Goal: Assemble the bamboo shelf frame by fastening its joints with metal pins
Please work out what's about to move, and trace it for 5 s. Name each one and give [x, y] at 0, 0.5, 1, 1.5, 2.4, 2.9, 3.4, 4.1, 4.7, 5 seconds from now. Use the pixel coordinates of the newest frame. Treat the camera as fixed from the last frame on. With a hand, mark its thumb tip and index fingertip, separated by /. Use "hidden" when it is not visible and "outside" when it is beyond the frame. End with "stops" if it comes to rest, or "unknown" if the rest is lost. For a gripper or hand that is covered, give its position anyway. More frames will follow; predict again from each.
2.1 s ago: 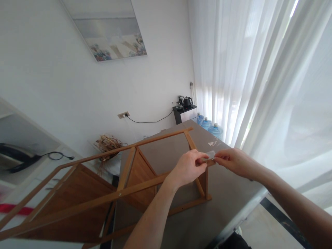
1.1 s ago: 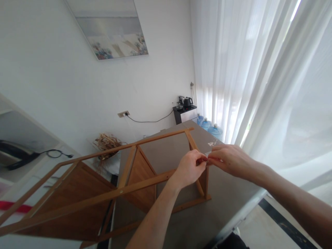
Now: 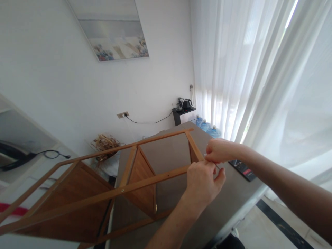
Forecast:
small metal hex key: [217, 166] [202, 160] [203, 154] [206, 155] [202, 158] [199, 152] [203, 156] [210, 162] [200, 160] [202, 155]
left hand: [223, 171]/[216, 177] [197, 162]/[195, 173] [202, 151]/[203, 156] [198, 152]/[201, 152] [202, 158]/[199, 165] [198, 153]/[199, 157] [194, 148]/[195, 149] [223, 168]/[213, 177] [198, 162]/[197, 170] [198, 153]/[200, 157]
right hand: [211, 158]/[216, 164] [206, 155]/[207, 160] [210, 157]/[205, 160] [212, 156]/[216, 162] [206, 154]/[204, 155] [208, 155]/[208, 159] unknown

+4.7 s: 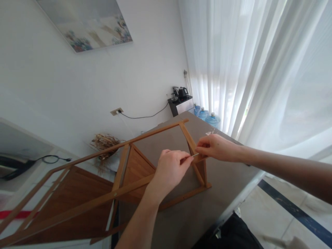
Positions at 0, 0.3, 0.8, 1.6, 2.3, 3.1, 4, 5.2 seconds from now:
small metal hex key: [195, 155] [196, 149] [199, 148] [205, 160] [200, 147] [205, 158] [193, 151] [206, 161]
left hand: [193, 158]/[192, 166] [192, 148]/[195, 151] [194, 142]/[197, 136] [208, 163]/[205, 170] [195, 144]/[201, 140] [217, 166]/[206, 175] [192, 150]/[198, 149] [218, 166]/[210, 175]
right hand: [199, 150]/[202, 155] [205, 151]/[201, 153] [204, 150]/[209, 154] [201, 156]/[205, 159] [206, 152]/[202, 154] [202, 157]/[211, 159] [202, 152]/[199, 155] [203, 156]/[201, 161]

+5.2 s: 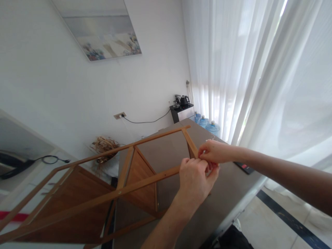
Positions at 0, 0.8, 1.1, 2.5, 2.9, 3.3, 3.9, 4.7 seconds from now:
bamboo shelf frame: [126, 188] [126, 188] [126, 188] [126, 188] [126, 188] [125, 185] [136, 174] [136, 171]
small metal hex key: [206, 163] [198, 153] [199, 151] [202, 154] [204, 156] [221, 154] [214, 165] [211, 165]
left hand: [217, 167]/[210, 176] [195, 151]/[195, 155] [194, 150]/[196, 150] [188, 153]/[193, 144] [187, 155]/[193, 145] [199, 161]/[198, 149] [203, 168]/[200, 148] [202, 167]/[197, 144]
right hand: [204, 158]/[201, 163] [204, 152]/[206, 158] [204, 150]/[197, 155] [204, 154]/[207, 154] [206, 156]/[210, 160] [215, 157]/[209, 158] [210, 159]/[204, 162] [210, 163]/[207, 162]

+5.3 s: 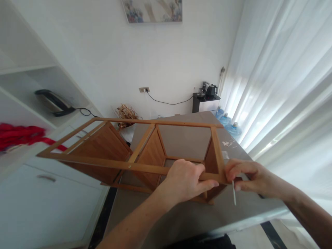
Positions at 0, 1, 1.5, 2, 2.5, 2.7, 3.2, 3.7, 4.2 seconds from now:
bamboo shelf frame: [144, 159] [141, 162] [141, 161] [139, 163] [139, 163] [140, 164] [142, 162] [157, 167] [163, 156]
small metal hex key: [234, 193] [228, 201] [221, 192] [218, 187] [223, 187] [233, 171] [239, 186] [238, 182] [227, 172]
left hand: [218, 185]/[199, 178] [219, 195]/[199, 184] [217, 192]/[199, 183] [219, 195]/[200, 183] [220, 195]/[200, 184] [222, 194]/[200, 184] [205, 182]/[197, 174] [214, 121]/[201, 123] [204, 119]/[198, 119]
right hand: [236, 189]/[232, 186] [235, 203]/[226, 199] [228, 197]/[224, 192] [225, 191]/[223, 189] [231, 195]/[223, 193] [249, 179]/[235, 175] [242, 193]/[232, 188] [240, 190]/[236, 189] [230, 179]/[226, 181]

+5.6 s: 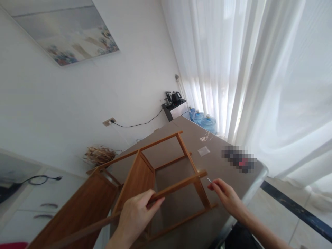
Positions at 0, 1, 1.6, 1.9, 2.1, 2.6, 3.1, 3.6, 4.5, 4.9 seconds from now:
bamboo shelf frame: [132, 194] [124, 190] [129, 172] [141, 183] [147, 183] [152, 172] [153, 168] [146, 171] [146, 179] [146, 178]
small metal hex key: [210, 181] [195, 152] [178, 129] [145, 159] [140, 177] [150, 175] [156, 168] [149, 164] [130, 187] [138, 185]
left hand: [162, 200]/[155, 206] [145, 146]/[141, 142] [123, 198]/[123, 192] [133, 194]/[132, 189] [138, 195]/[136, 189] [152, 180]/[150, 174] [161, 168]/[157, 167] [151, 166]/[150, 167] [129, 190]/[136, 188] [135, 187]/[142, 188]
right hand: [214, 186]/[212, 189] [200, 160]/[201, 157] [181, 133]/[183, 131] [152, 158]/[153, 159] [147, 173]/[145, 177] [155, 173]/[153, 176] [161, 164]/[158, 168] [153, 162]/[151, 165] [151, 169]/[150, 172] [151, 168]/[150, 171]

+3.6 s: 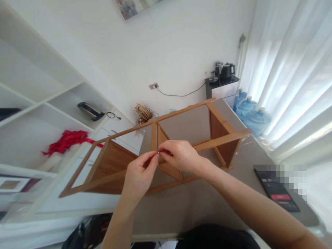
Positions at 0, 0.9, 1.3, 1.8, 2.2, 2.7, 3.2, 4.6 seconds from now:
small metal hex key: [158, 153] [136, 165] [143, 167] [145, 169] [145, 166] [145, 168] [144, 167] [139, 172]
left hand: [158, 157]/[159, 155] [134, 169]/[141, 168] [139, 168]/[146, 170] [141, 170]/[148, 173] [142, 169]/[147, 173] [142, 169]/[146, 175] [139, 173]/[144, 176] [131, 178]/[138, 180]
right hand: [163, 153]/[160, 155] [160, 157]/[159, 158] [160, 156]/[160, 157] [157, 157]/[156, 160] [149, 166]/[148, 170] [147, 167]/[148, 170] [149, 166]/[153, 167] [146, 167]/[149, 170]

